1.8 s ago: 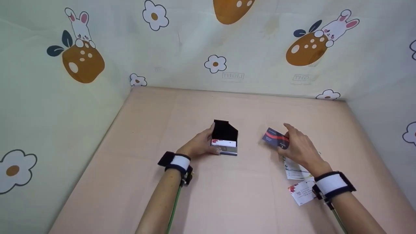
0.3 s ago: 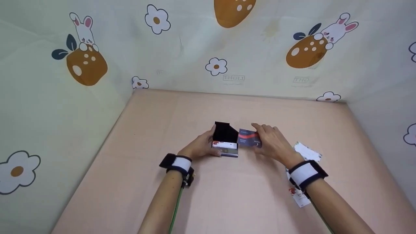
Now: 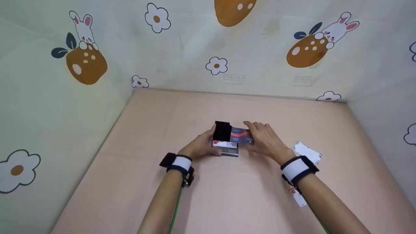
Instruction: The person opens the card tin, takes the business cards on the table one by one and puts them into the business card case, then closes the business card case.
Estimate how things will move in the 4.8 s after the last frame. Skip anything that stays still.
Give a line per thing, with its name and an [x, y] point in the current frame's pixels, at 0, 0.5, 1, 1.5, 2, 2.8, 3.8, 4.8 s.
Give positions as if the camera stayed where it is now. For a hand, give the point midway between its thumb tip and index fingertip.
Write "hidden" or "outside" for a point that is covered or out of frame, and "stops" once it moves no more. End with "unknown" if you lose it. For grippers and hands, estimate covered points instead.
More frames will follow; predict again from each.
dark business card with red stripe: [242, 136] [229, 138] [227, 138] [224, 139] [224, 141] [223, 143] [223, 146] [226, 145]
right hand: [243, 137] [231, 137] [229, 138] [226, 141] [225, 144] [227, 150] [229, 152] [251, 149]

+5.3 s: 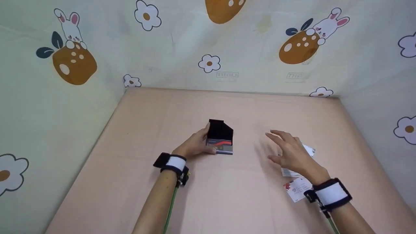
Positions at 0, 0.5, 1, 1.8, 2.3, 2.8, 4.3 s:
white business card with leafy border: [308, 150] [308, 150] [308, 150] [301, 147] [300, 147] stops
right hand: [265, 147] [284, 147] [293, 151] [301, 153] [304, 154] [305, 153] [306, 149]

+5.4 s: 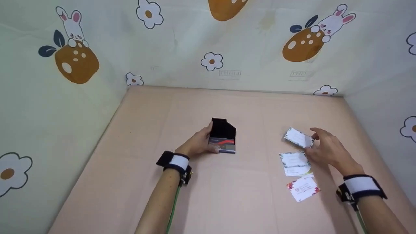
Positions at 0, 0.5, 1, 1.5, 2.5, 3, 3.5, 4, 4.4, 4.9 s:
white business card with leafy border: [299, 138] [284, 135] [270, 134] [261, 133] [240, 134] [232, 134] [226, 136] [224, 136] stops
right hand: [306, 141] [291, 138] [277, 138] [267, 137] [247, 137] [238, 137] [233, 139] [229, 140] stops

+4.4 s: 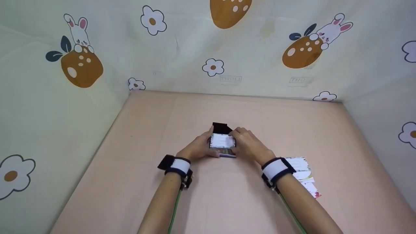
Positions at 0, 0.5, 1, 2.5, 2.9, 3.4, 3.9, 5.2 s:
right hand: [228, 144] [227, 145] [226, 146] [219, 157] [227, 155] [246, 156] [259, 160] [288, 168]

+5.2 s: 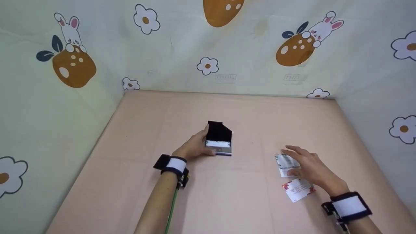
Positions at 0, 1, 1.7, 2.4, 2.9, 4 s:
white business card with leafy border: [287, 161] [289, 161] [289, 161] [288, 163] [287, 162] [277, 154]

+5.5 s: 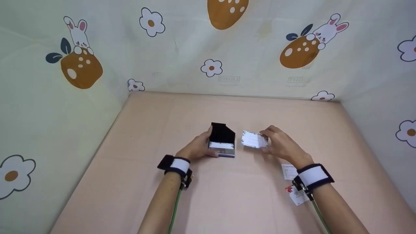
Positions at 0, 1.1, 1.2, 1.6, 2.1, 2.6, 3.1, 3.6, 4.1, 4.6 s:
white business card with leafy border: [255, 140] [241, 138] [239, 138] [232, 139] [226, 139] [222, 139] [222, 140] [221, 141] stops
right hand: [259, 143] [244, 142] [242, 142] [235, 142] [229, 141] [225, 142] [225, 143] [224, 144] [226, 145] [227, 151]

